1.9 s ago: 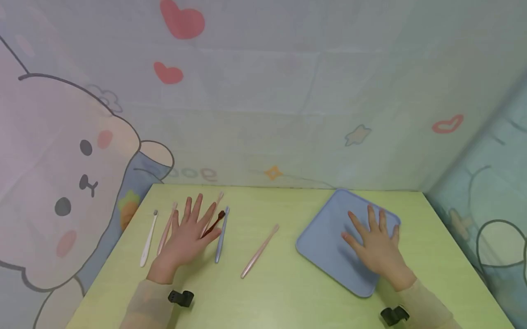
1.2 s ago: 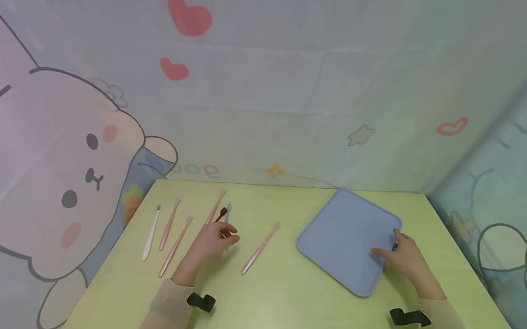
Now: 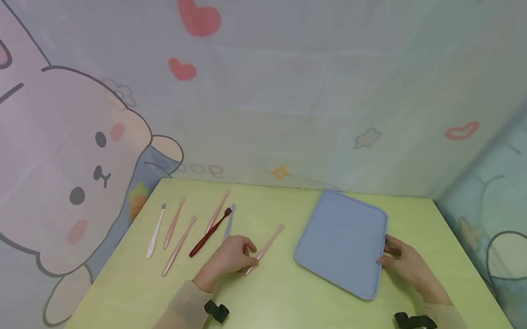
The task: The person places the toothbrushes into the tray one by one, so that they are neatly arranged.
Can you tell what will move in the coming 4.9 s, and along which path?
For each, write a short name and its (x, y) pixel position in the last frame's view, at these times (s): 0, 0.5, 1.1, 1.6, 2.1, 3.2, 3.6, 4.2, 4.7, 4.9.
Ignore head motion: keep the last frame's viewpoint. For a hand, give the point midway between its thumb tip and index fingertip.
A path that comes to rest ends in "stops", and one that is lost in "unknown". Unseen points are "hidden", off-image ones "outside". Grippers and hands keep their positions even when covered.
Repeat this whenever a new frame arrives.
blue rectangular tray: (342, 243) (321, 246) (311, 249) (312, 247) (308, 248) stops
pink toothbrush: (265, 249) (257, 246) (254, 246) (254, 246) (253, 237) (292, 233) (310, 240) (328, 244) (336, 247) (336, 247)
left hand: (256, 253) (250, 252) (247, 252) (249, 251) (250, 245) (289, 241) (307, 247) (325, 249) (332, 252) (332, 252)
right hand: (372, 241) (351, 239) (340, 238) stops

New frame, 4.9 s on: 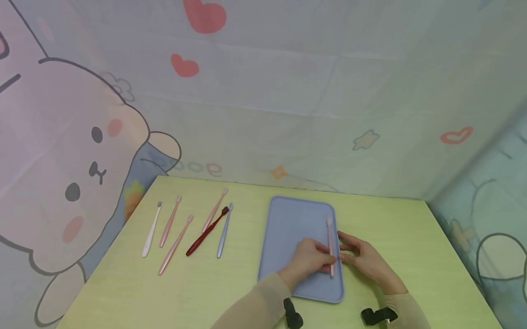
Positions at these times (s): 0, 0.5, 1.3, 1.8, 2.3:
left hand: (328, 251) (328, 253) (327, 253) (325, 248) (305, 237)

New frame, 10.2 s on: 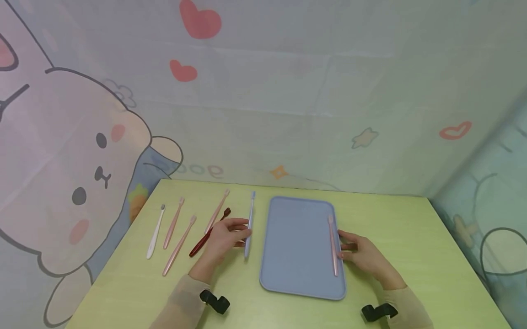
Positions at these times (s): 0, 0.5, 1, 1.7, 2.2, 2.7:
light blue toothbrush: (249, 225) (263, 228) (276, 230) (291, 232) (297, 237) (304, 241)
left hand: (249, 223) (261, 227) (273, 227) (287, 229) (294, 234) (300, 237)

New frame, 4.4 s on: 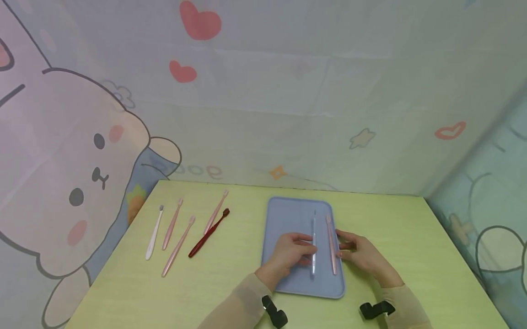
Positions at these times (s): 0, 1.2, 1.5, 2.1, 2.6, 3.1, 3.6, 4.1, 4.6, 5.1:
light blue toothbrush: (314, 243) (322, 245) stops
left hand: (310, 239) (318, 240) (319, 240) (320, 238) (320, 240) (319, 243) (319, 243) (314, 239) (300, 231) (279, 226)

